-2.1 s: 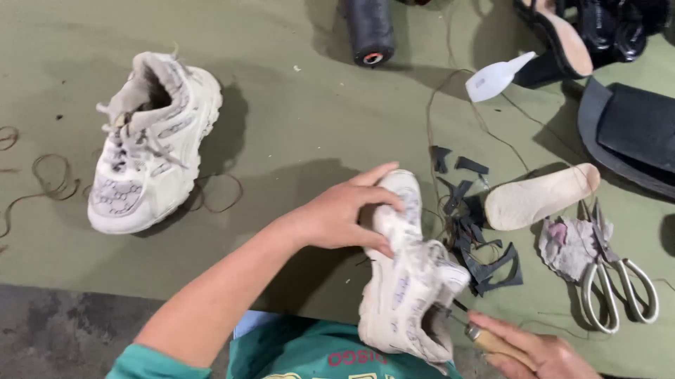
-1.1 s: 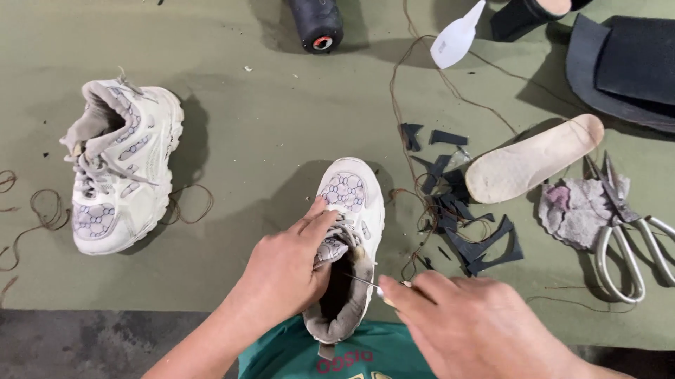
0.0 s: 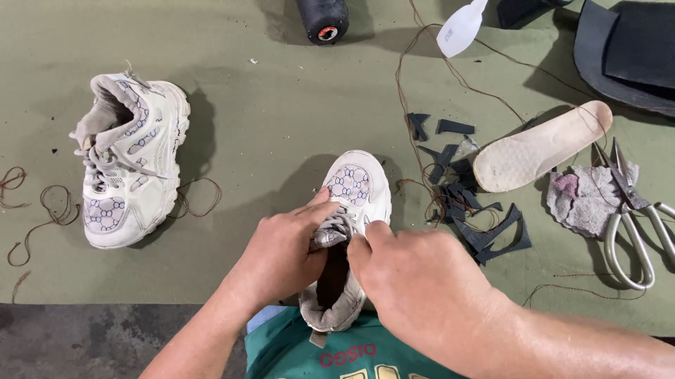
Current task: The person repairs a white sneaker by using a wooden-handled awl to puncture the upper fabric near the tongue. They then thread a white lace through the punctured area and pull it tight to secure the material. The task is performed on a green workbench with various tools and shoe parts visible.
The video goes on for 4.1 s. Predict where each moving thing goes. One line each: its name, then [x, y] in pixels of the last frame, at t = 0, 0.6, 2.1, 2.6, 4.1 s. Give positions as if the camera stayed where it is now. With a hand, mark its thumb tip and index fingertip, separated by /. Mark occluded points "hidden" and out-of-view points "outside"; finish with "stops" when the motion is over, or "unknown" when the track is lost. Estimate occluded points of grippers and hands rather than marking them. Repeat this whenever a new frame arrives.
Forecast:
white patterned sneaker: [344, 234] [344, 236] [342, 229] [332, 217] [395, 247]
wooden-handled awl: hidden hidden [383, 253] hidden [464, 242]
left hand: [312, 248]/[338, 202] [303, 258]/[336, 208] [325, 280]/[342, 183] [316, 276]/[342, 184] [342, 243]/[343, 229]
right hand: [394, 275]/[378, 266] [396, 260]/[384, 256] [377, 254]/[371, 237] [373, 244]/[365, 232] [454, 247]/[443, 221]

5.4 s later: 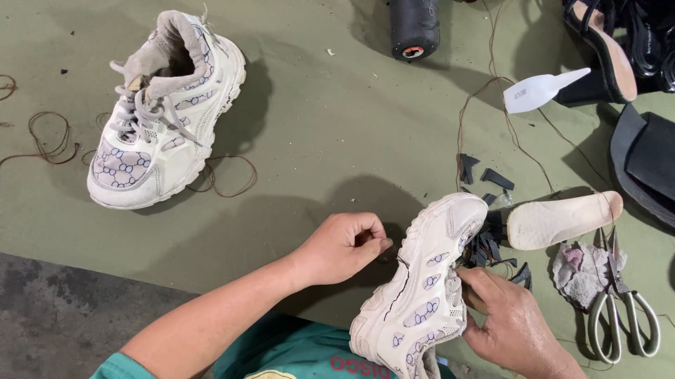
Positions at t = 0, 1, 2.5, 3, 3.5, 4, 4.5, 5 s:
white patterned sneaker: [422, 286] [414, 287] [409, 292] [407, 295] [405, 295] [405, 286] [407, 282] [407, 280]
short piece of brown thread: [397, 256] [390, 256] [397, 218] [397, 218] [397, 218] hidden hidden hidden
left hand: [388, 241]/[372, 252] [377, 227]/[375, 239] [370, 241]/[368, 255] [396, 283]/[390, 269] [385, 280]/[385, 283] [384, 288]/[379, 277] [406, 305]/[411, 269] [401, 301]/[411, 262]
right hand: [455, 309]/[454, 274] [438, 308]/[455, 285] [437, 313]/[448, 291] [430, 326]/[441, 285] [434, 319]/[414, 288] [447, 319]/[451, 277] [463, 309]/[454, 292] [454, 311]/[447, 276]

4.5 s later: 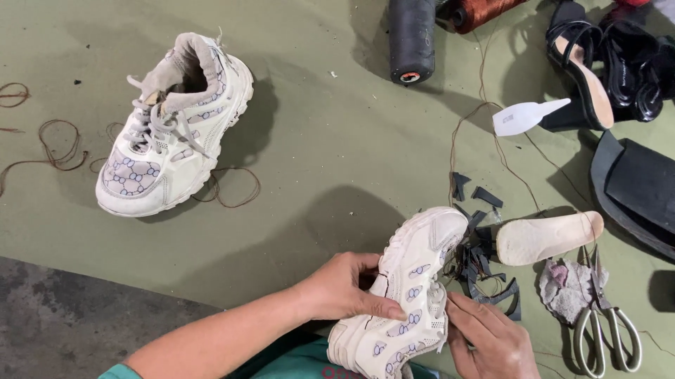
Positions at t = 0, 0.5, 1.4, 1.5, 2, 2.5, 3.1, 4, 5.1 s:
white patterned sneaker: [401, 295] [401, 292] [396, 295] [396, 294] [398, 294] [395, 298] [393, 303] [394, 314] [394, 324]
wooden-handled awl: hidden hidden hidden hidden hidden [443, 314] [446, 329] [450, 353] [444, 376]
left hand: [400, 315]/[405, 282] [396, 311]/[405, 275] [376, 253]/[387, 261] [375, 253]/[386, 261] [379, 264]/[380, 266] [356, 270]/[358, 278] [370, 235]/[378, 215] [455, 263]/[485, 246] [454, 281]/[491, 259]
right hand: [454, 322]/[446, 305] [446, 325]/[439, 290] [447, 321]/[442, 292] [446, 320]/[439, 291] [448, 314]/[436, 288] [446, 317]/[429, 297] [446, 318]/[422, 304] [438, 343]/[438, 328] outside/[438, 360]

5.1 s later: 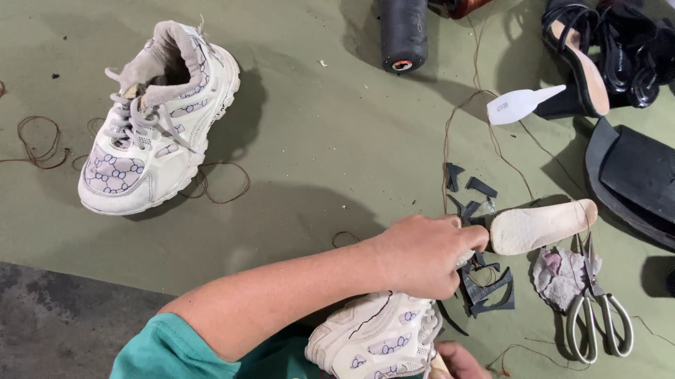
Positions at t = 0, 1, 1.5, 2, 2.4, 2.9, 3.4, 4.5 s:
white patterned sneaker: [385, 321] [389, 252] [378, 254] [390, 261] [393, 265] [393, 243] [387, 248] [383, 243]
wooden-handled awl: [439, 366] [409, 281] [406, 282] [415, 280] [419, 297] [476, 337] [445, 328] [446, 272]
left hand: [445, 277]/[483, 254] [378, 280]/[396, 237] [349, 249]/[366, 220] [363, 265]/[367, 241] [357, 261]/[365, 241] [356, 246]/[354, 228] [355, 267]/[377, 218] [345, 269]/[374, 214]
right hand: outside/[432, 351] [411, 299]/[416, 266] [422, 316]/[394, 267] [440, 317]/[407, 275] [442, 334]/[410, 287] [476, 356]/[447, 309] [461, 365]/[449, 327] [456, 285]/[445, 260]

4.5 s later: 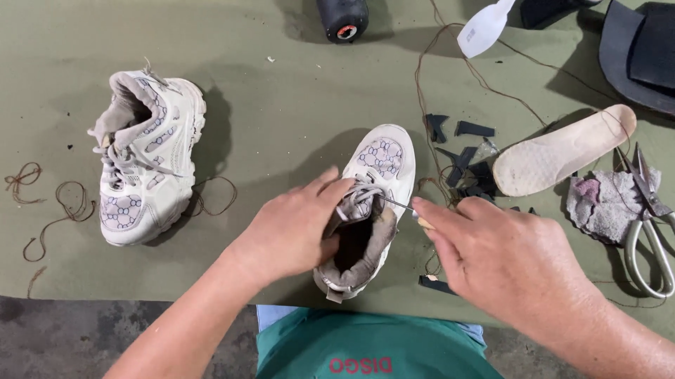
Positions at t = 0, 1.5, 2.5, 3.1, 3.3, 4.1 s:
white patterned sneaker: [366, 208] [382, 183] stops
wooden-handled awl: [424, 220] [421, 217] [409, 207] [412, 208] [408, 198] [403, 191]
left hand: [333, 242]/[350, 182] [367, 180]/[365, 163] [341, 178]/[363, 163] [345, 176]/[362, 158] [347, 178]/[365, 155] [342, 178]/[368, 158]
right hand: [436, 231]/[421, 209] [430, 222]/[421, 202] [418, 221]/[415, 187] [423, 216]/[417, 193] [419, 207]/[424, 201] [418, 200]/[418, 191]

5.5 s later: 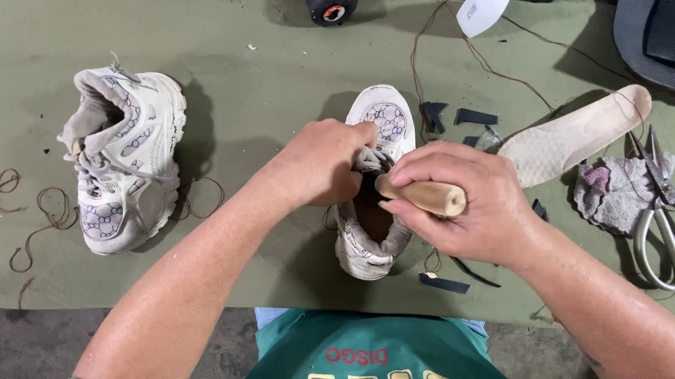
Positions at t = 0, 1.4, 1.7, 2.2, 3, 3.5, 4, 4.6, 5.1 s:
white patterned sneaker: [374, 179] [371, 195] [373, 195] [372, 180] [369, 182] [364, 183] [360, 184] [362, 185] [370, 182]
wooden-handled awl: [420, 195] [373, 182] [383, 169] [404, 198] [405, 209] [401, 206] [366, 229] [408, 229] [423, 253]
left hand: [340, 176]/[363, 159] [356, 178]/[360, 164] [351, 180]/[354, 171] [351, 165]/[349, 158] [358, 170]/[351, 162] [354, 168]/[358, 162] [351, 185]/[356, 166] [352, 198]/[361, 148] [362, 204]/[403, 163]
right hand: [384, 206]/[391, 184] [350, 186]/[362, 181] [356, 180]/[369, 178] [383, 212]/[390, 192] [384, 220]/[384, 199] [385, 220]/[379, 193] [357, 226]/[365, 224] [385, 234]/[382, 216] [399, 254]/[406, 243]

